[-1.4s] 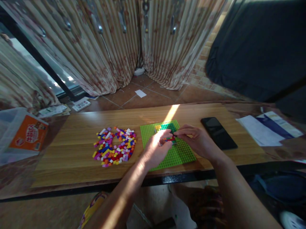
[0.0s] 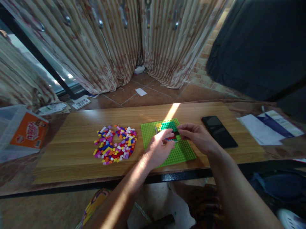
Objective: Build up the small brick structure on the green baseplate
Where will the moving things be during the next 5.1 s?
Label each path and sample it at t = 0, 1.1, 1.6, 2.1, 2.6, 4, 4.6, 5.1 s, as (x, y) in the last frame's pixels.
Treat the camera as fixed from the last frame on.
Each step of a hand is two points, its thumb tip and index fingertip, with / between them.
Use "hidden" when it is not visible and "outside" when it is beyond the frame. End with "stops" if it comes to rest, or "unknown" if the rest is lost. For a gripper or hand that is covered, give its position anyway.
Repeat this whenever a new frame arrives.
left hand: (173, 142)/(174, 131) (134, 132)/(138, 126) (124, 145)/(124, 145) (123, 144)/(124, 145) (120, 140)/(122, 140) (123, 133)/(128, 131) (126, 132)/(130, 130) (133, 132)/(136, 130)
right hand: (179, 131)/(178, 130) (167, 126)/(166, 126) (137, 148)/(134, 148) (126, 164)/(124, 162) (127, 158)/(127, 160) (126, 153)/(123, 149) (166, 127)/(162, 128) (171, 129)/(169, 132)

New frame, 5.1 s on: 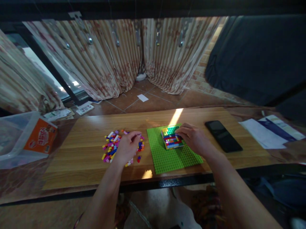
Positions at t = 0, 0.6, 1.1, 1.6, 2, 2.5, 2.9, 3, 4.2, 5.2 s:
small lavender brick: hidden hidden (157, 139) (155, 143) (155, 142) (156, 140) (156, 141) (157, 141) (177, 136) (177, 136)
left hand: (141, 136)/(143, 135) (147, 138)/(147, 137) (156, 139)/(158, 139) (154, 141)/(155, 139) (155, 145)/(158, 146) (157, 139)/(158, 137) (158, 140)/(159, 136) (159, 139)/(159, 137) (153, 138)/(154, 137) (127, 131)/(128, 130)
right hand: (178, 133)/(175, 136) (179, 133)/(177, 133) (170, 135)/(167, 134) (169, 136)/(165, 136) (167, 137)/(164, 138) (163, 140)/(160, 138) (160, 143)/(155, 141) (160, 143)/(154, 141) (177, 135)/(178, 136) (177, 135)/(178, 135)

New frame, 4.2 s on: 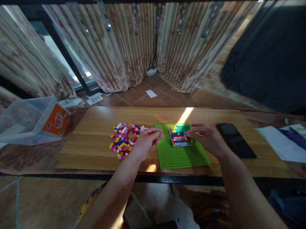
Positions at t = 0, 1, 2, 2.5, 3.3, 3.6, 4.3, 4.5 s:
small blue brick: hidden hidden hidden hidden hidden hidden (147, 133) (158, 131)
left hand: (161, 133)/(162, 132) (136, 123)/(137, 122) (136, 135)/(139, 137) (138, 138)/(140, 140) (137, 136)/(142, 137) (143, 134)/(144, 140) (133, 134)/(134, 139) (134, 135)/(135, 135)
right hand: (186, 133)/(186, 134) (185, 133)/(187, 133) (148, 141)/(145, 140) (149, 141)/(147, 139) (147, 143)/(146, 142) (144, 139)/(144, 136) (148, 136)/(146, 132) (159, 133)/(157, 131)

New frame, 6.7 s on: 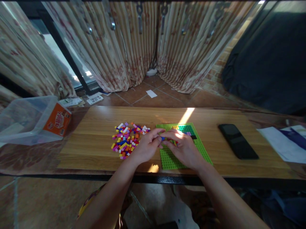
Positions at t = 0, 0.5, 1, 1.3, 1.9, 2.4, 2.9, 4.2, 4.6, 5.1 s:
small blue brick: (163, 139) (163, 137) (181, 131) (187, 134) (186, 134) hidden hidden hidden hidden hidden
left hand: (163, 139)/(167, 132) (163, 137)/(167, 132) (161, 135)/(164, 131) (155, 134)/(156, 130) (154, 134)/(156, 131) (138, 125)/(139, 122) (118, 147)/(122, 145) (124, 146)/(127, 145) (122, 146)/(126, 144) (120, 140)/(125, 138)
right hand: (165, 141)/(157, 137) (165, 140)/(162, 141) (183, 133)/(181, 133) (188, 135)/(188, 134) (187, 135)/(187, 134) (186, 136)/(187, 133) (188, 128)/(189, 126) (136, 142)/(135, 141) (130, 142)/(129, 140) (131, 141)/(131, 141)

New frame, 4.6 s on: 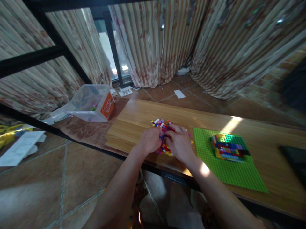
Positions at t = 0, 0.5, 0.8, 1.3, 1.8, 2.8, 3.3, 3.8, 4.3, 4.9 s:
small blue brick: hidden hidden hidden (237, 120) (254, 137) (224, 138) (224, 141) hidden hidden hidden
small blue brick: hidden hidden hidden (173, 128) (195, 135) (207, 140) (212, 146) (214, 145) (215, 144) (223, 142)
left hand: (158, 138)/(161, 138) (158, 133)/(162, 132) (158, 131)/(163, 130) (172, 131)/(176, 131) (196, 138)/(197, 135) (210, 144)/(208, 142) (213, 150)/(218, 142) (215, 153)/(222, 143) (218, 149)/(216, 146) (226, 146)/(224, 141)
right hand: (166, 137)/(164, 135) (166, 136)/(166, 136) (169, 135)/(167, 134) (237, 123)/(232, 118) (256, 139)/(250, 137) (228, 141)/(221, 140) (227, 142)/(224, 144) (227, 141)/(223, 143) (225, 140)/(222, 144) (238, 135)/(233, 139)

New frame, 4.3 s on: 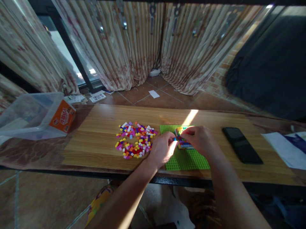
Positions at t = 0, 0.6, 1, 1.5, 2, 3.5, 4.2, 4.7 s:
small blue brick: (175, 139) (181, 136) (180, 134) hidden hidden hidden hidden hidden
small red brick: hidden hidden hidden hidden hidden hidden (138, 147) (190, 124)
left hand: (178, 143)/(176, 141) (183, 139)/(182, 135) (183, 137)/(180, 133) (183, 133)/(178, 132) (183, 135)/(178, 133) (123, 135)/(125, 137) (129, 139)/(130, 141) (135, 135)/(136, 137)
right hand: (183, 134)/(182, 137) (190, 128)/(188, 132) (194, 126)/(192, 127) (193, 128)/(191, 128) (192, 128)/(191, 129) (139, 151)/(136, 149) (138, 149)/(138, 147) (189, 126)/(188, 125)

